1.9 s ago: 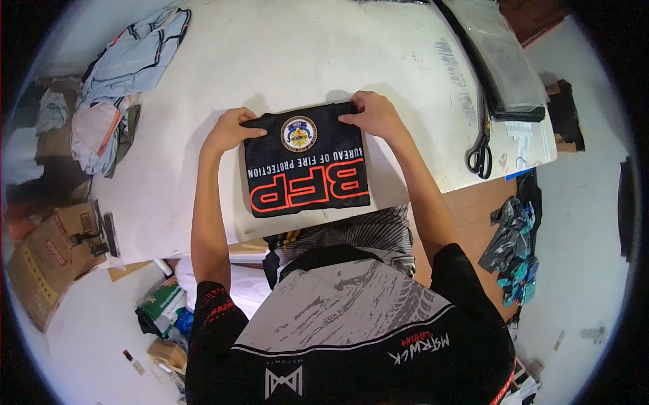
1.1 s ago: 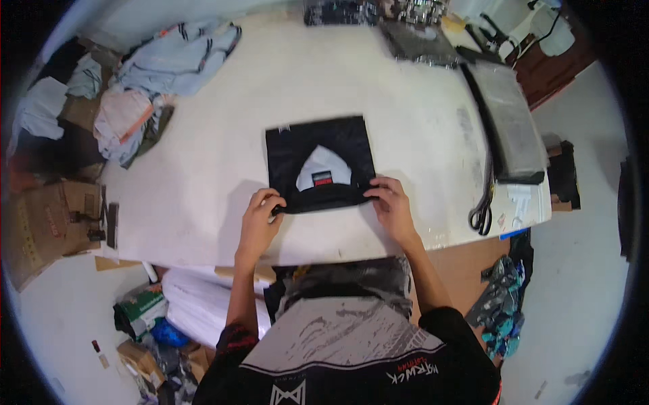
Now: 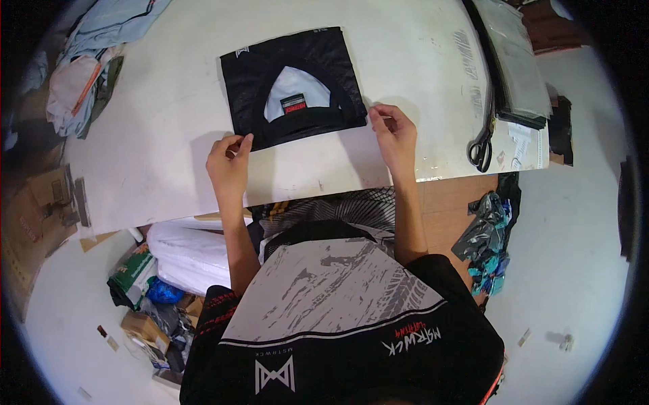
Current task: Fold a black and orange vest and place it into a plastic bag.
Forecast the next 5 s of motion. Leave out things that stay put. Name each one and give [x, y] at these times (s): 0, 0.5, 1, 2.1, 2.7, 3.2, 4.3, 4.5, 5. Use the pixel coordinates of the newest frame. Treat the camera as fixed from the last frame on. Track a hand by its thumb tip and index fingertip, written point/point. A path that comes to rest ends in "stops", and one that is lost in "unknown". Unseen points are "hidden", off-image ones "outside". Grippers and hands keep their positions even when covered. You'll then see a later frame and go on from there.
folded black and orange vest: [293, 89] [296, 90] [297, 89] [293, 93] [307, 108] stops
left hand: [248, 138]/[240, 138] [240, 146]/[240, 143] [249, 143]/[245, 140] [244, 140]/[237, 142] [284, 73]/[264, 53] [280, 84]/[263, 64] [282, 102]/[266, 80] stops
right hand: [372, 115]/[373, 109] [364, 124]/[368, 105] [364, 125]/[374, 107] [358, 111]/[366, 104] [293, 72]/[305, 41] [300, 76]/[312, 47] [504, 92]/[506, 91] [499, 89]/[507, 91] [508, 83]/[509, 79]

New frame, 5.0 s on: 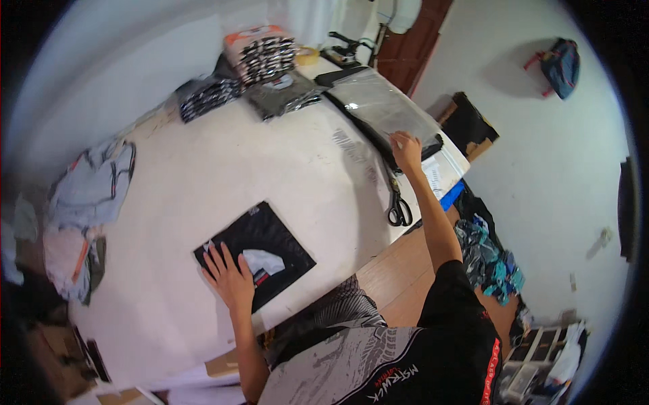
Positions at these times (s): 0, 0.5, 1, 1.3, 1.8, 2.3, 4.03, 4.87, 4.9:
clear plastic bag: [373, 106] [242, 163] [229, 208] [264, 226] [269, 233] [274, 255] [263, 226] [249, 208] [248, 209]
left hand: [239, 257]/[221, 244] [244, 254]/[223, 242] [159, 236]/[127, 221] [192, 215]/[192, 212] [209, 243]/[209, 241] [222, 262]/[230, 265] [208, 229]/[196, 234] [235, 268]/[226, 261] [234, 268]/[226, 262]
right hand: [391, 138]/[391, 134] [244, 223]/[243, 220] [265, 142]/[253, 136] [284, 144]/[276, 140] [305, 162]/[300, 160] [248, 220]/[238, 207] [221, 213]/[217, 209] [246, 265]/[240, 259] [246, 266]/[240, 260]

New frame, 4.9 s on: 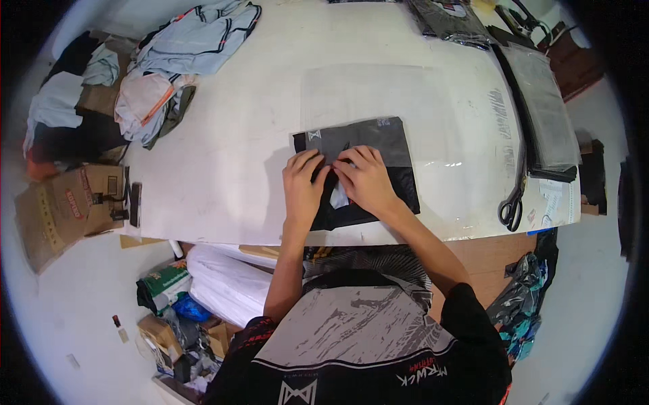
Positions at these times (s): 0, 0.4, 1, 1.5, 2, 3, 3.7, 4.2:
clear plastic bag: [373, 116] [369, 117] [371, 120] [384, 129] [380, 131] [382, 125] stops
left hand: [327, 169]/[321, 159] [320, 168]/[318, 164] [297, 158]/[297, 158] [320, 154]/[313, 154] [295, 150]/[297, 156] [301, 123]/[296, 121] [314, 105]/[312, 102] [315, 93]/[306, 90]
right hand: [341, 173]/[338, 164] [340, 178]/[338, 166] [339, 175]/[340, 166] [333, 136]/[339, 117] [330, 140]/[336, 119] [331, 139]/[339, 117] [333, 111]/[340, 88] [334, 112]/[341, 87]

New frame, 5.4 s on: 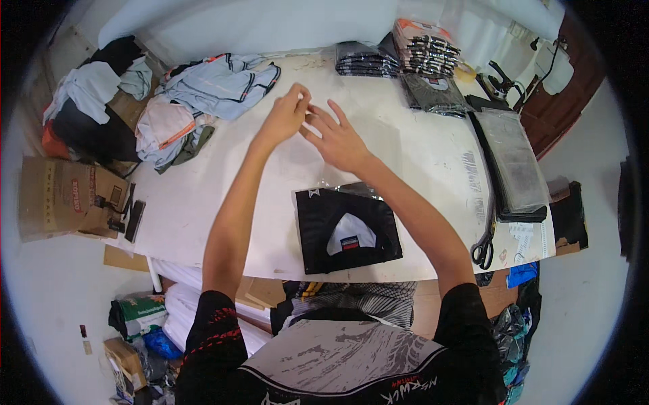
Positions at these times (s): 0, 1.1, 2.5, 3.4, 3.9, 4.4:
clear plastic bag: [350, 142] [316, 161] [308, 159] [284, 166] [307, 162] [331, 161]
left hand: [307, 98]/[305, 97] [292, 162]/[283, 162] [294, 174]/[289, 166] [291, 207]/[281, 197] [300, 189]/[298, 181] [314, 179]/[316, 171]
right hand: [319, 140]/[304, 129] [324, 198]/[321, 188] [326, 197]/[335, 170] [327, 237]/[333, 211] [378, 209]/[384, 195] [393, 200]/[404, 186]

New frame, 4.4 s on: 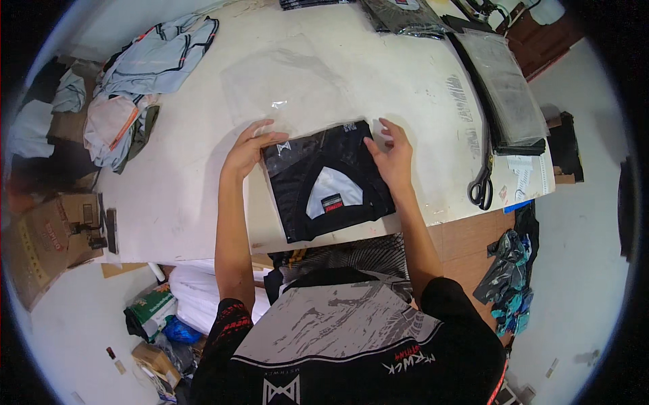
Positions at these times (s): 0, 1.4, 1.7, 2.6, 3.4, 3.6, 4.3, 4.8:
folded black and orange vest: [327, 182] [328, 183] [332, 190] [333, 192] [327, 185] [334, 209] [327, 192] [323, 162]
clear plastic bag: [289, 106] [303, 99] [308, 103] [318, 112] [309, 119] [318, 144] [315, 133] [315, 138]
left hand: [273, 131]/[274, 121] [279, 140]/[273, 121] [280, 151]/[271, 132] [280, 158]/[272, 139] [280, 174]/[271, 152] [288, 203]/[281, 176] [280, 193]/[278, 168] [280, 196]/[280, 178]
right hand: [369, 138]/[380, 120] [377, 141]/[376, 133] [384, 148]/[383, 141] [365, 131]/[369, 123] [371, 155]/[368, 135] [380, 180]/[375, 158] [374, 173]/[372, 153] [374, 177]/[374, 156]

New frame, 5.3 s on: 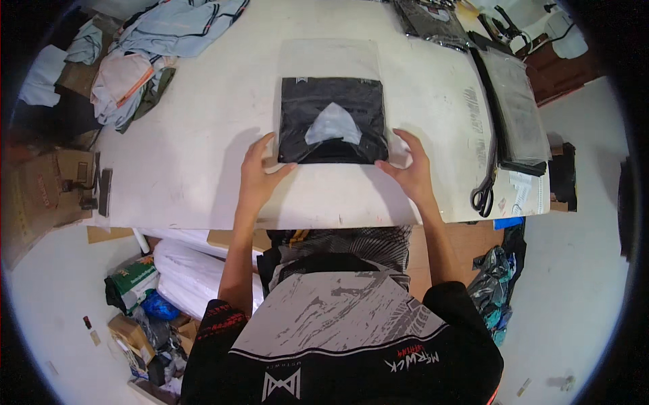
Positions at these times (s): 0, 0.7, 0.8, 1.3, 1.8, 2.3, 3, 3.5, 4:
folded black and orange vest: [332, 120] [331, 118] [331, 119] [331, 119] [331, 119] [331, 119] [328, 78] [333, 74] [333, 74]
clear plastic bag: [331, 101] [331, 98] [331, 99] [330, 99] [331, 98] [331, 99] [329, 63] [332, 86] [334, 89]
left hand: [292, 163]/[276, 135] [297, 134]/[296, 124] [299, 139]/[296, 126] [298, 165]/[302, 144] [342, 180]/[342, 155] [331, 184]/[326, 155] [282, 126]/[291, 104] [290, 137]/[296, 114] [279, 157]/[286, 139]
right hand: [379, 160]/[390, 133] [369, 142]/[368, 135] [370, 145]/[369, 136] [387, 160]/[385, 147] [359, 154]/[359, 142] [374, 168]/[369, 150] [385, 128]/[377, 102] [381, 138]/[379, 116] [388, 152]/[386, 131]

